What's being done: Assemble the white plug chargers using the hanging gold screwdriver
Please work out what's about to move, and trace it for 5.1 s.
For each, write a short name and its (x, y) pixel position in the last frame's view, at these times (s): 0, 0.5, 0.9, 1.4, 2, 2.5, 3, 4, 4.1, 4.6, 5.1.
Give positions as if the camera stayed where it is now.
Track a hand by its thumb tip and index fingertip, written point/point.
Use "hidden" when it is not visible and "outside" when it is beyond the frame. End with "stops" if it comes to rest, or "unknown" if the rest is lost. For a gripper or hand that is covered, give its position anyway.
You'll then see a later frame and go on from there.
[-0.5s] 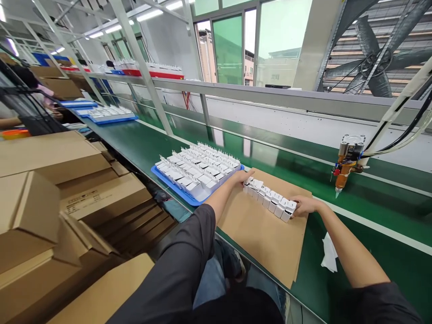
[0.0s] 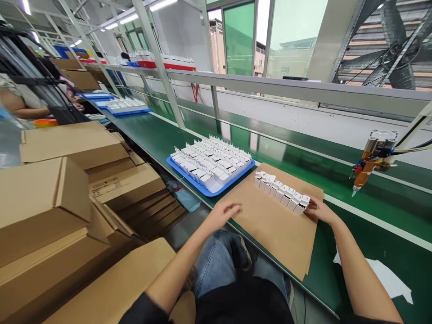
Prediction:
row of white plug chargers: (281, 192) (282, 192) (282, 192) (282, 192) (279, 192) (278, 193) (284, 199) (281, 202) (282, 203) (283, 194) (290, 192)
white plug charger: (303, 204) (303, 203) (303, 203) (303, 203) (303, 203) (303, 203) (297, 221) (267, 218) (266, 218) (261, 194) (269, 180)
left hand: (239, 205)/(241, 203) (202, 287)/(207, 289) (202, 279)/(201, 290) (220, 244)/(223, 249) (262, 188)/(257, 172) (261, 188)/(256, 178) (271, 183)/(274, 177) (264, 232)/(268, 203) (264, 229)/(268, 201) (258, 203)/(258, 192) (269, 189)/(266, 187)
right hand: (304, 210)/(299, 196) (306, 206)/(300, 197) (305, 207)/(297, 199) (318, 203)/(312, 199) (346, 179)/(358, 174) (315, 209)/(307, 197) (296, 231)/(299, 202) (302, 184)/(298, 184) (304, 186)/(300, 186) (313, 197)/(311, 195) (312, 212)/(318, 205)

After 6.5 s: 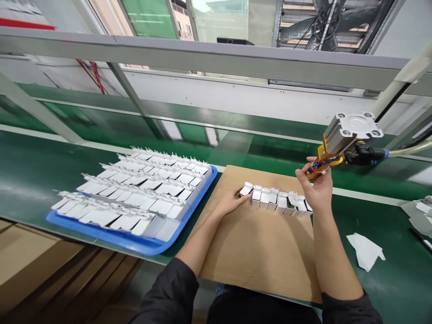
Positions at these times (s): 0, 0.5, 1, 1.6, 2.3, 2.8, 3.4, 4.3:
white plug charger: (246, 191) (246, 191) (247, 192) (250, 192) (255, 197) stops
gold pneumatic screwdriver: (329, 157) (318, 163) (295, 169) (280, 170) (285, 171) stops
left hand: (250, 195)/(249, 188) (242, 192)/(244, 196) (250, 198)/(250, 188) (250, 198)/(253, 184) (255, 204)/(257, 190) stops
right hand: (295, 171)/(307, 161) (287, 178)/(297, 167) (272, 189)/(282, 177) (255, 191)/(269, 177) (257, 194)/(267, 182) (257, 192)/(270, 180) (258, 191)/(266, 183) (255, 197)/(271, 179)

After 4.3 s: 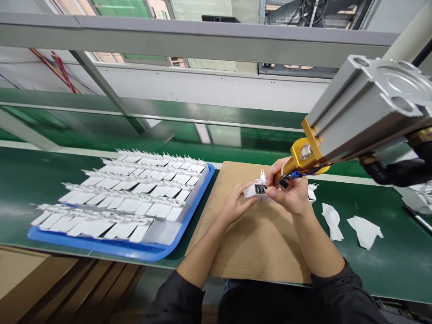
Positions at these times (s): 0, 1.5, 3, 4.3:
white plug charger: (257, 190) (266, 197) stops
gold pneumatic screwdriver: (306, 157) (310, 170) (317, 174) (316, 175)
left hand: (258, 197)/(257, 183) (271, 207)/(262, 186) (276, 209)/(270, 190) (275, 210)/(270, 188)
right hand: (262, 191)/(275, 171) (259, 208)/(269, 183) (262, 203)/(272, 187) (261, 204)/(271, 188)

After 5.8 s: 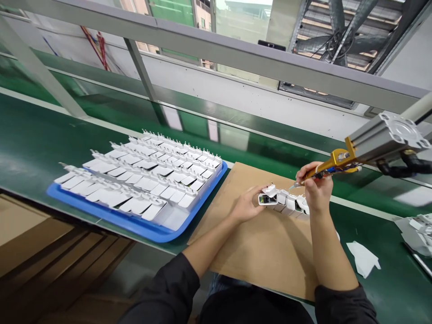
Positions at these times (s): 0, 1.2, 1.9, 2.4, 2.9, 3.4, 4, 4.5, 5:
white plug charger: (269, 198) (285, 224) (283, 224) (280, 224) (281, 225) (280, 227) (280, 226) stops
gold pneumatic screwdriver: (341, 161) (361, 166) stops
left hand: (266, 203)/(270, 185) (279, 235)/(276, 217) (281, 230)/(281, 219) (277, 226)/(283, 215) (277, 224)/(283, 219) (276, 221)/(284, 222) (276, 220)/(284, 221) stops
right hand: (306, 179)/(307, 169) (299, 220)/(300, 201) (296, 226)/(299, 219) (293, 227)/(293, 217) (293, 224)/(293, 212) (292, 223)/(290, 212) (290, 223)/(288, 214) (290, 223)/(287, 216) (288, 222)/(286, 217)

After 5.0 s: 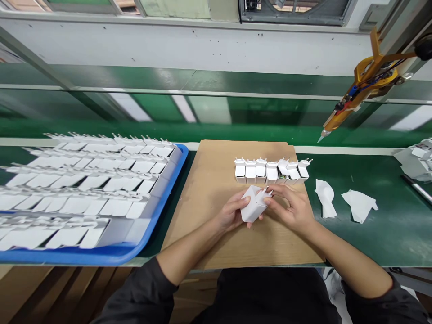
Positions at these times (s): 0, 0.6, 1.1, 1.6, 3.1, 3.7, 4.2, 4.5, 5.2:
left hand: (250, 198)/(264, 195) (252, 201)/(260, 189) (259, 205)/(256, 185) (257, 202)/(260, 184) (253, 206)/(268, 193) (253, 208)/(266, 199) (258, 209)/(265, 203) (258, 208)/(265, 201) (259, 203)/(270, 196)
right hand: (266, 200)/(262, 194) (272, 195)/(271, 187) (276, 192)/(270, 184) (272, 199)/(264, 194) (269, 211)/(264, 207) (268, 213)/(261, 210) (267, 213)/(260, 209) (267, 212)/(260, 209) (270, 208)/(263, 205)

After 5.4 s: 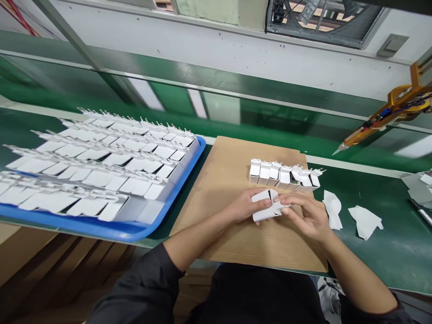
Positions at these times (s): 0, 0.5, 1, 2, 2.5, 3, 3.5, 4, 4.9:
white plug charger: (266, 206) (266, 204) (265, 205) (265, 207) (264, 201) (270, 205) (272, 207) (273, 203) (277, 197)
left hand: (274, 201)/(280, 199) (272, 198)/(281, 196) (271, 198)/(281, 197) (268, 191)/(272, 193) (262, 182)/(269, 188) (262, 214)/(268, 189) (269, 231)/(271, 195) (269, 223)/(271, 192) (266, 203)/(274, 180)
right hand: (283, 209)/(278, 203) (283, 206)/(279, 199) (282, 207)/(276, 203) (278, 207)/(272, 197) (256, 223)/(268, 195) (263, 223)/(276, 198) (266, 227)/(278, 203) (267, 219)/(280, 195) (282, 204)/(291, 184)

